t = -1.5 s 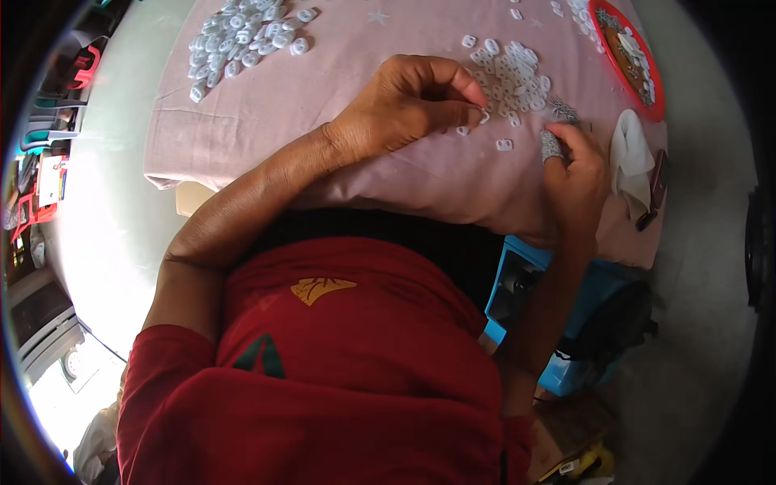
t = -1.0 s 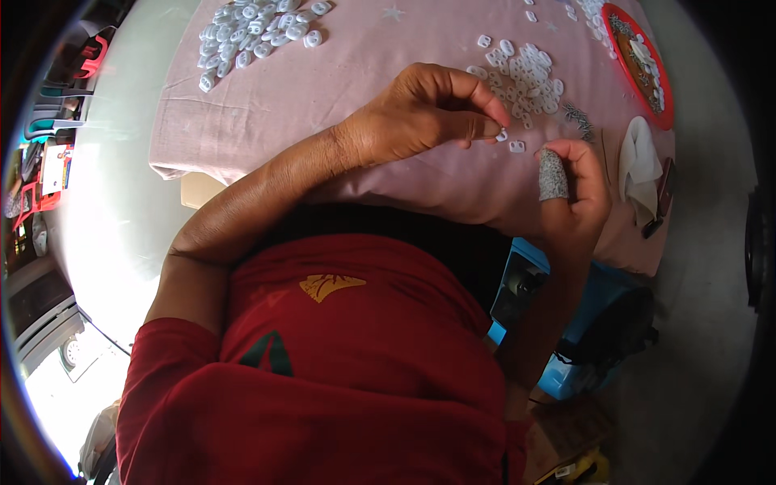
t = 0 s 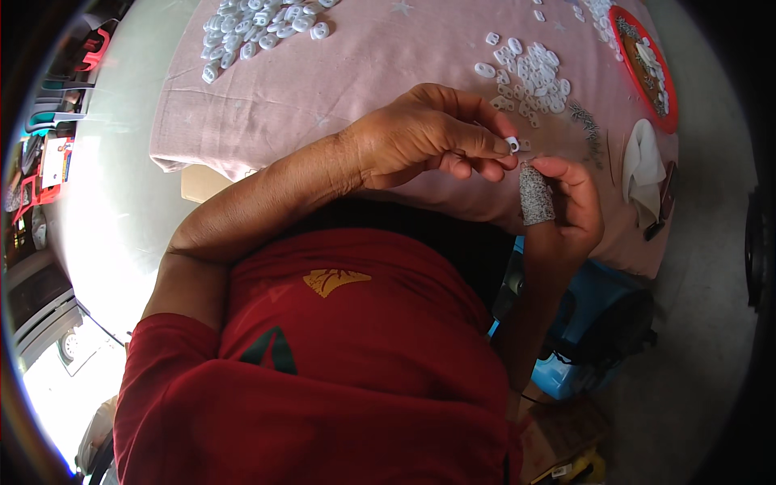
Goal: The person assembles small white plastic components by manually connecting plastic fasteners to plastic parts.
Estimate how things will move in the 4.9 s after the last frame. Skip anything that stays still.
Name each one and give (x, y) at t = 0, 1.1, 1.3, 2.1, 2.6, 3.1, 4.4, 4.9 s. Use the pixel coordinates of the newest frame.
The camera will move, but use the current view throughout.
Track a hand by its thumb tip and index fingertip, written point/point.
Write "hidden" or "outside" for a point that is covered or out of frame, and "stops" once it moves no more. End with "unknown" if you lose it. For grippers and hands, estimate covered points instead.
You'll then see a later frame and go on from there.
small white plastic insert: (513, 144) (513, 155) (512, 154) (514, 158) (515, 161) (512, 158) (500, 155) (502, 146)
small metal spring: (526, 162) (523, 173) (530, 175) (522, 169) (518, 170) (514, 168) (502, 163) (509, 155)
left hand: (503, 145)/(511, 138) (505, 159)/(506, 154) (504, 154)/(507, 150) unknown
right hand: (528, 180)/(542, 161) (523, 194)/(540, 172) (531, 196)/(547, 177) (526, 191)/(540, 170) (518, 191)/(530, 168) (519, 188)/(522, 164) (512, 173)/(514, 167) (520, 177)/(520, 159)

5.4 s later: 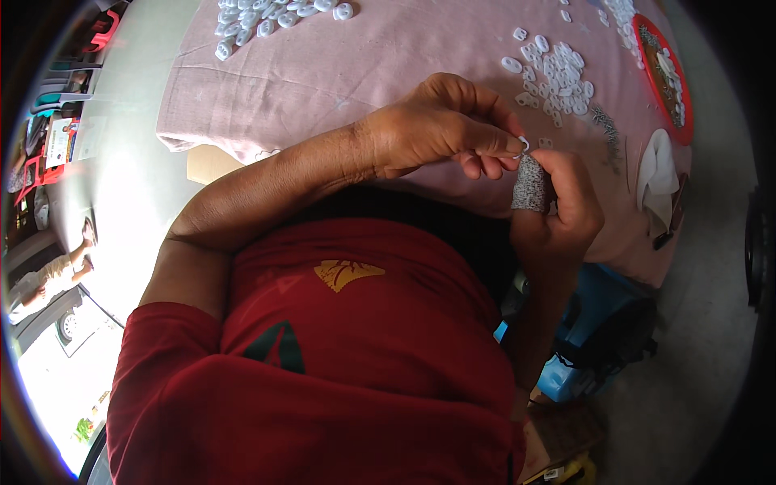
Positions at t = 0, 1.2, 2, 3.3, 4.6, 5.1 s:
small white plastic insert: (524, 144) (522, 143) (516, 130) (518, 112) (523, 140) (526, 146)
white oval plastic shell: (512, 64) (512, 64) (512, 64) (549, 137) (533, 149) (534, 151)
small metal spring: (525, 153) (523, 151) (521, 142) (528, 121) hidden hidden
left hand: (517, 144)/(519, 139) (514, 144)/(517, 139) (504, 134)/(513, 130) (515, 117)/(518, 110) (513, 145)/(520, 137) (514, 145)/(523, 139)
right hand: (537, 169)/(536, 153) (531, 169)/(532, 155) (550, 154)/(538, 134) (564, 153)/(554, 125) (535, 169)/(548, 138) (541, 173)/(550, 138)

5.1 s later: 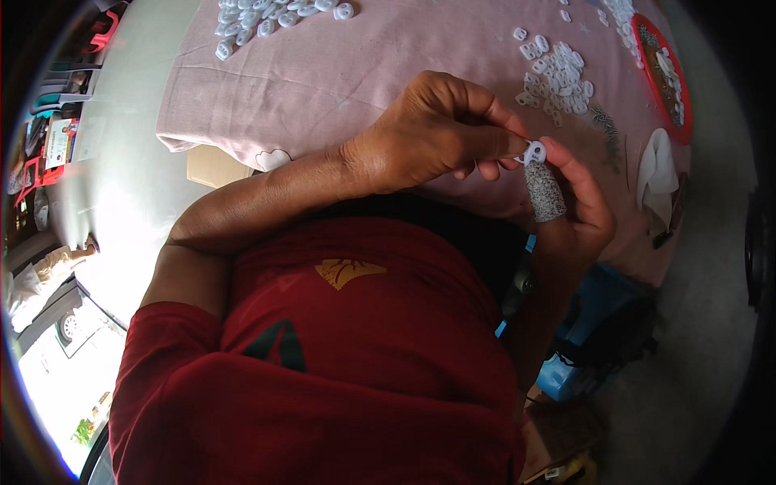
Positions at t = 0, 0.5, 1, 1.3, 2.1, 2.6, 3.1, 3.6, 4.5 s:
white oval plastic shell: (535, 153) (529, 147) (531, 155) (527, 163) (523, 160) (521, 156) (523, 150) (517, 148) hidden
left hand: (515, 147)/(524, 141) (517, 143)/(521, 138) (522, 144)/(520, 141) (530, 150)/(520, 158) (521, 146)/(519, 152) (514, 146)/(518, 148) (519, 136)/(521, 138) (512, 139)/(512, 142) (489, 130)/(518, 71)
right hand: (542, 175)/(550, 139) (531, 167)/(541, 137) (516, 171)/(539, 138) (518, 176)/(536, 138) (536, 176)/(536, 149) (534, 171)/(531, 150) (533, 166)/(530, 123) (523, 165)/(519, 122) (569, 160)/(572, 130)

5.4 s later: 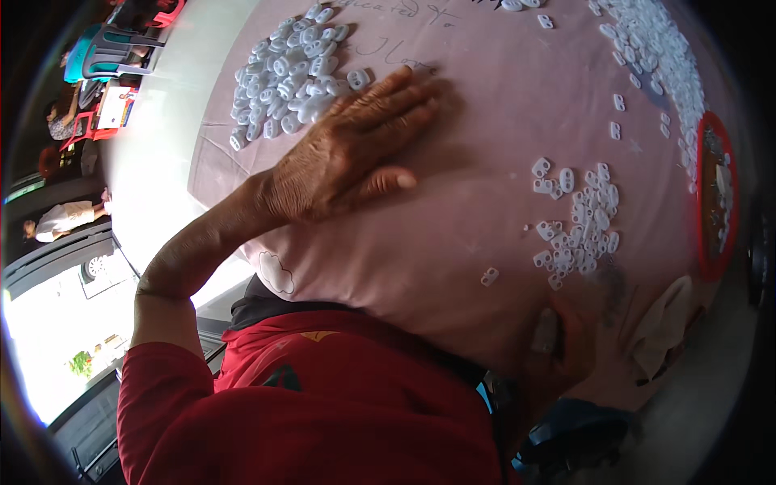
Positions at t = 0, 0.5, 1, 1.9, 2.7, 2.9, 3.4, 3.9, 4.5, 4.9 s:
white oval plastic shell: (422, 73) (350, 71) (350, 71) (350, 71) (350, 71) (350, 71) (350, 71) (350, 71) (350, 71) hidden
small white plastic insert: hidden hidden hidden hidden (502, 238) (505, 256) (504, 264) (501, 272) (502, 271) (500, 280)
left hand: (412, 188)/(431, 104) (506, 290)/(573, 251) (499, 277)/(538, 258) (492, 235)/(516, 224) (494, 232)/(510, 225) (498, 251)/(508, 245) (492, 258)/(512, 255) (489, 267)/(505, 267) (491, 266)/(509, 260) (490, 277)/(504, 272)
right hand: (539, 323)/(556, 298) (561, 319)/(567, 292) (585, 313)/(606, 279) (593, 331)/(603, 291) (589, 331)/(598, 296) (591, 325)/(602, 289) (586, 325)/(600, 297) (589, 339)/(602, 308) (589, 318)/(600, 290) (584, 326)/(591, 299)

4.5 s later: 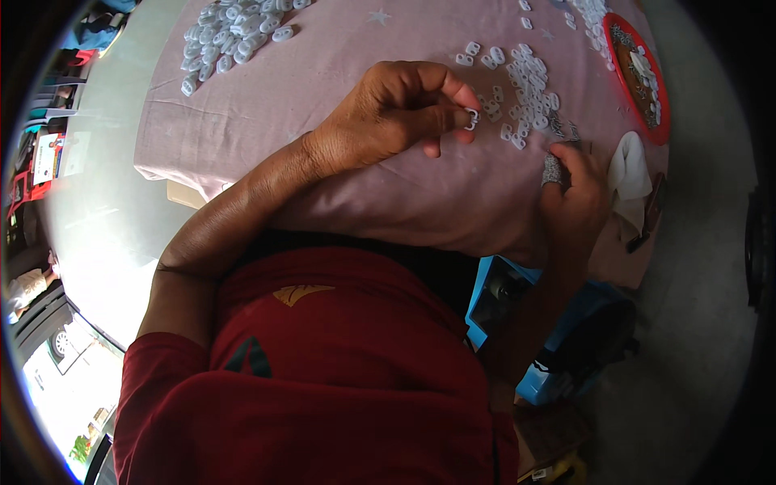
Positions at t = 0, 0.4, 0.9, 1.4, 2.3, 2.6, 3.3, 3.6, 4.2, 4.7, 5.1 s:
small white plastic insert: (472, 119) (473, 124) (486, 154) (485, 155) (479, 154) (477, 157) (472, 146) (472, 136) (468, 119) (473, 126) (477, 128)
white oval plastic shell: (496, 55) (496, 55) (496, 55) (496, 55) (496, 55) (496, 55) (496, 55) (496, 55) (519, 91) (486, 126) (487, 127)
small metal spring: hidden (545, 146) (493, 156) (497, 155) (490, 152) (487, 154) (480, 144) (483, 134) (479, 115) (481, 118) (483, 121)
left hand: (460, 114)/(475, 109) (463, 120)/(474, 118) (480, 147)/(490, 145) (476, 150)/(490, 144) (476, 145)/(485, 142) (474, 149)/(484, 145) (473, 140)/(482, 134) (470, 126)/(479, 127) (462, 109)/(473, 111) (468, 116)/(478, 116) (471, 119)/(479, 118)
right hand: (564, 177)/(563, 150) (562, 178)/(558, 151) (500, 174)/(502, 154) (504, 175)/(510, 155) (502, 170)/(502, 148) (500, 170)/(499, 158) (494, 160)/(490, 144) (538, 81)/(522, 46) (532, 103)/(527, 89) (509, 148)/(505, 119) (507, 150)/(499, 114)

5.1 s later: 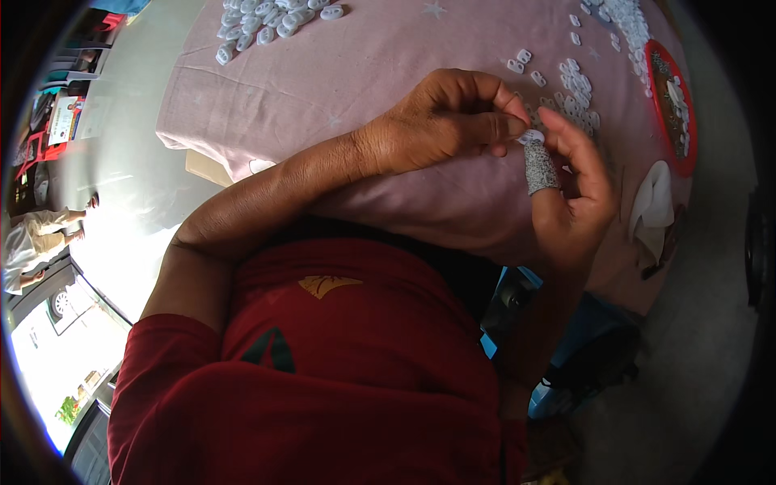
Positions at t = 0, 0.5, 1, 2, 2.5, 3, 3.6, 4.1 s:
white oval plastic shell: (532, 137) (546, 145) (546, 146) (536, 149) (539, 147) (532, 145) (538, 140) (534, 155)
left hand: (517, 127)/(524, 127) (517, 128)/(523, 123) (516, 134)/(524, 130) (516, 143)/(533, 135) (524, 141)/(526, 142) (519, 143)/(522, 144) (522, 135)/(525, 136) (523, 144)/(533, 144)
right hand: (546, 163)/(544, 126) (553, 159)/(547, 138) (554, 163)/(547, 143) (547, 163)/(540, 144) (547, 162)/(541, 144) (544, 167)/(536, 144) (537, 161)/(550, 126) (524, 169)/(539, 127)

